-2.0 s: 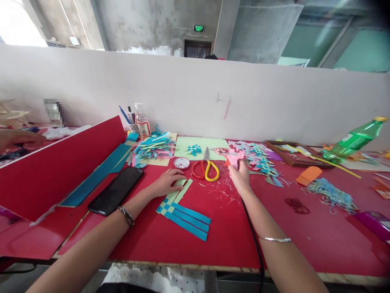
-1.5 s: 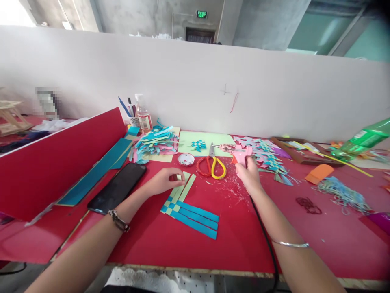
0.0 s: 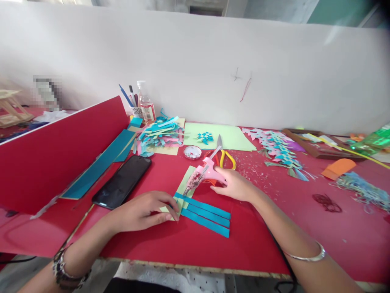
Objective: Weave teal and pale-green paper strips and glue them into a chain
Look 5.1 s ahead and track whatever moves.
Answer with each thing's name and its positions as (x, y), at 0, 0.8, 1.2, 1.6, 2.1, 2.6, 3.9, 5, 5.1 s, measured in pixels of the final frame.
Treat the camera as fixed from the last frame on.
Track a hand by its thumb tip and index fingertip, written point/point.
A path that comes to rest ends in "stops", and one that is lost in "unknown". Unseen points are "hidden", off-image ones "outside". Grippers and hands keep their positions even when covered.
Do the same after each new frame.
pink hot glue gun: (206, 173) (209, 169) (212, 165) (215, 162) (218, 159) (219, 157) (273, 157) (271, 167) (271, 167)
left hand: (171, 218)/(179, 223) (171, 217)/(179, 223) (171, 216)/(179, 224) (171, 216)/(179, 223) (171, 216)/(179, 223) (171, 216)/(178, 224) (181, 196)/(184, 160) (179, 194)/(187, 168) (179, 194)/(188, 170)
right hand: (212, 187)/(210, 173) (218, 180)/(217, 178) (221, 176)/(217, 169) (224, 172)/(220, 165) (227, 169)/(223, 158) (228, 167)/(226, 159) (265, 161)/(277, 163) (201, 192)/(183, 192) (201, 191)/(184, 191)

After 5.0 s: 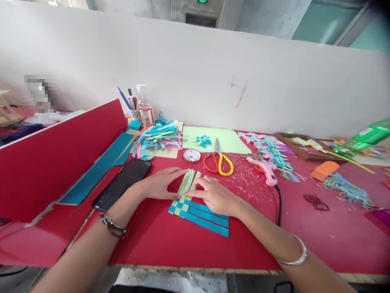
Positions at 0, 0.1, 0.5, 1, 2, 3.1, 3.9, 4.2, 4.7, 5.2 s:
woven teal and pale-green paper strips: (190, 208) (189, 207) (190, 207) (189, 206) (190, 206) (196, 212) (197, 218) stops
left hand: (181, 197)/(188, 171) (181, 197)/(189, 173) (180, 197)/(187, 176) (180, 196)/(188, 178) (180, 196)/(186, 178) (195, 181)/(192, 181) (198, 182)/(194, 184) (197, 180)/(190, 184) (194, 176)/(187, 183) (194, 176)/(190, 182)
right hand: (202, 194)/(184, 195) (202, 194)/(185, 194) (202, 191)/(187, 189) (203, 186)/(188, 182) (202, 183)/(189, 175) (205, 173)/(202, 167) (202, 178)/(200, 176) (201, 179)/(201, 178) (203, 177)/(202, 176) (200, 184)/(196, 177)

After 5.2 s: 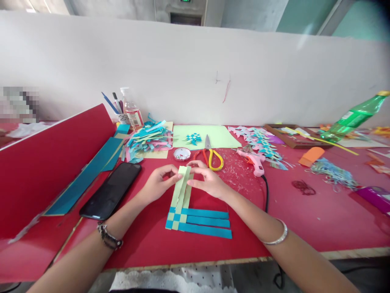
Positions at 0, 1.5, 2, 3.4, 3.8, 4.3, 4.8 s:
woven teal and pale-green paper strips: (186, 214) (184, 175) (181, 172) (178, 166) (172, 161) (168, 155) (170, 157)
left hand: (181, 175)/(178, 181) (176, 170)/(173, 178) (178, 174)/(174, 182) (172, 167)/(165, 177) (167, 164)/(161, 175) (159, 158)/(155, 171) (162, 160)/(160, 168)
right hand: (187, 182)/(184, 175) (203, 160)/(201, 155) (192, 176)/(191, 181) (195, 178)/(201, 185) (200, 172)/(206, 180) (225, 153)/(231, 164) (213, 163)/(206, 158)

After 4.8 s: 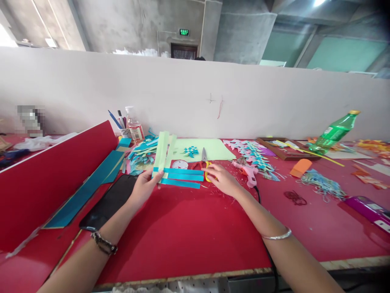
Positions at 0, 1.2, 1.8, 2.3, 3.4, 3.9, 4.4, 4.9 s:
scissors with red and yellow handles: (205, 165) (201, 159) (222, 163) (202, 177) (200, 181) stops
left hand: (162, 172)/(160, 180) (162, 170)/(163, 171) (163, 171)/(162, 175) (163, 170)/(162, 173) (163, 171)/(162, 177) stops
right hand: (210, 175)/(204, 170) (211, 174)/(212, 164) (211, 168)/(213, 170) (202, 185)/(210, 181) (200, 192)/(204, 183) (199, 193)/(206, 187) (200, 192)/(208, 188) (201, 192)/(211, 190)

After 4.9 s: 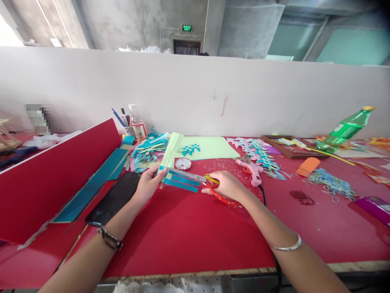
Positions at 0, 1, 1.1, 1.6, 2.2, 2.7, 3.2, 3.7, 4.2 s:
woven teal and pale-green paper strips: (172, 169) (169, 164) (166, 165) (158, 157) (155, 158) (155, 160) (151, 160) (152, 160) (154, 161)
scissors with red and yellow handles: (204, 180) (218, 164) (221, 162) (208, 172) (201, 180) (201, 177) (205, 173) (201, 179) (201, 178)
left hand: (168, 170)/(165, 178) (163, 168)/(164, 167) (163, 167)/(164, 165) (160, 166)/(158, 166) (163, 166)/(161, 168) (164, 167)/(163, 169) (161, 166)/(160, 167) (160, 165)/(158, 170) (157, 164)/(157, 170)
right hand: (204, 190)/(214, 188) (213, 170)/(221, 175) (214, 168)/(221, 173) (204, 180)/(209, 174) (198, 189)/(204, 182) (199, 186)/(205, 176) (202, 182)/(208, 174) (199, 187)/(205, 178) (198, 187)/(204, 178)

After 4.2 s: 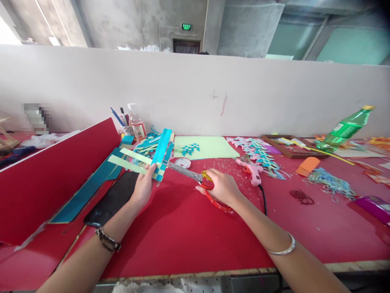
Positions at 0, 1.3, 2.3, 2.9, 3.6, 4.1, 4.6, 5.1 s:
woven teal and pale-green paper strips: (154, 160) (156, 162) (155, 161) (154, 162) (160, 163) (158, 163) (153, 161) (180, 184)
scissors with red and yellow handles: (200, 178) (200, 181) (203, 179) (215, 167) (210, 170) (218, 161) (218, 160) (217, 168)
left hand: (156, 164)/(156, 170) (163, 168)/(161, 175) (161, 166)/(160, 172) (158, 167)/(160, 171) (166, 170)/(164, 170) (161, 166)/(161, 166) (147, 155)/(147, 162) (187, 171)/(175, 177)
right hand: (198, 187)/(203, 177) (198, 190)/(206, 186) (200, 187)/(213, 187) (211, 170)/(222, 178) (207, 175)/(217, 180) (212, 168)/(217, 171) (213, 167)/(218, 171) (207, 182)/(209, 179)

